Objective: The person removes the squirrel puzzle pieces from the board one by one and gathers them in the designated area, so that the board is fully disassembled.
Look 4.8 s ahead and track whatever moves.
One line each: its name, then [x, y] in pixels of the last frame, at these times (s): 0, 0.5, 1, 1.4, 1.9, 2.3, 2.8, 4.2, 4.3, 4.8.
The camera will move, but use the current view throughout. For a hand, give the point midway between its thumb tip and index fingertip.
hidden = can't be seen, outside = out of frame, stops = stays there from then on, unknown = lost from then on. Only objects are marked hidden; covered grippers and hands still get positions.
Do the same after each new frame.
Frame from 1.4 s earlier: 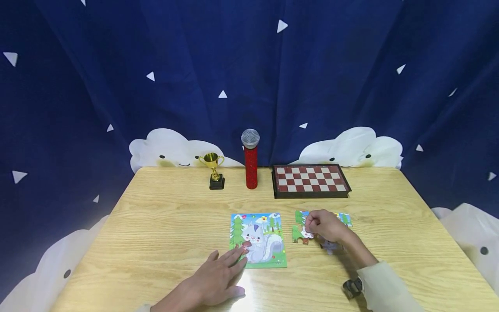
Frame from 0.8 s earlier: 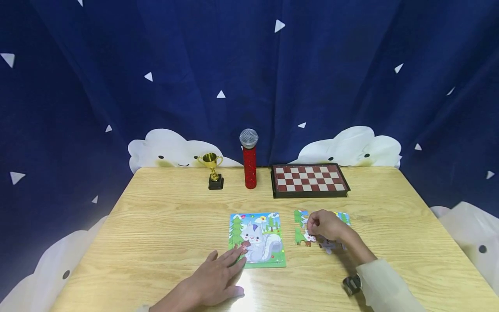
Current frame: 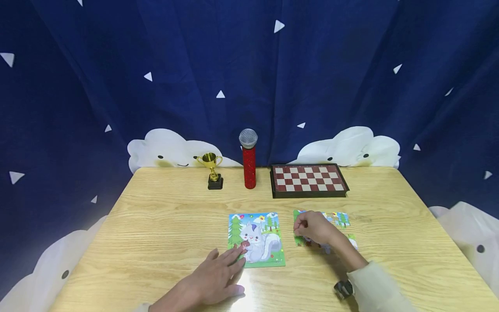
corner puzzle piece with squirrel tail and grass: [274, 255] [274, 255] [273, 256] [274, 256] [272, 252] [282, 250] [313, 252] [358, 267] stops
right hand: [297, 232] [276, 241] [271, 244] [272, 243] [276, 239] [285, 236] [316, 237] [354, 250] [351, 247] [315, 236]

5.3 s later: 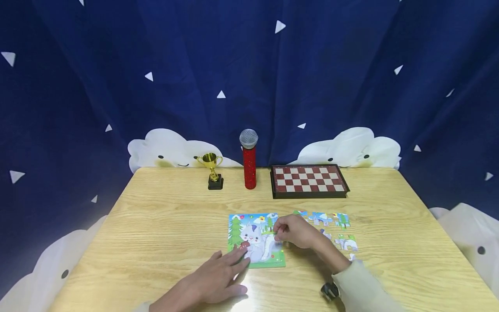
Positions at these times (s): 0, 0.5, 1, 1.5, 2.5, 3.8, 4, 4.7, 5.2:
puzzle piece with white squirrel body: [257, 255] [257, 255] [255, 255] [256, 253] [314, 256] [331, 266] stops
right hand: [277, 236] [264, 249] [263, 249] [266, 244] [319, 246] [328, 252] [314, 248] [261, 244] [244, 247]

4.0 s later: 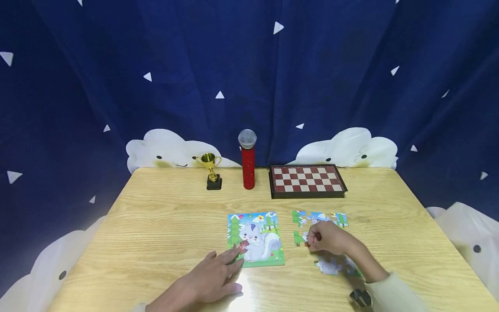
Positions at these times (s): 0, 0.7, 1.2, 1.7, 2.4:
corner puzzle piece with tree trunk and grass: hidden [237, 254] [237, 254] [237, 255] [254, 251]
right hand: [313, 247] [260, 244] [243, 247] [243, 244] [256, 240]

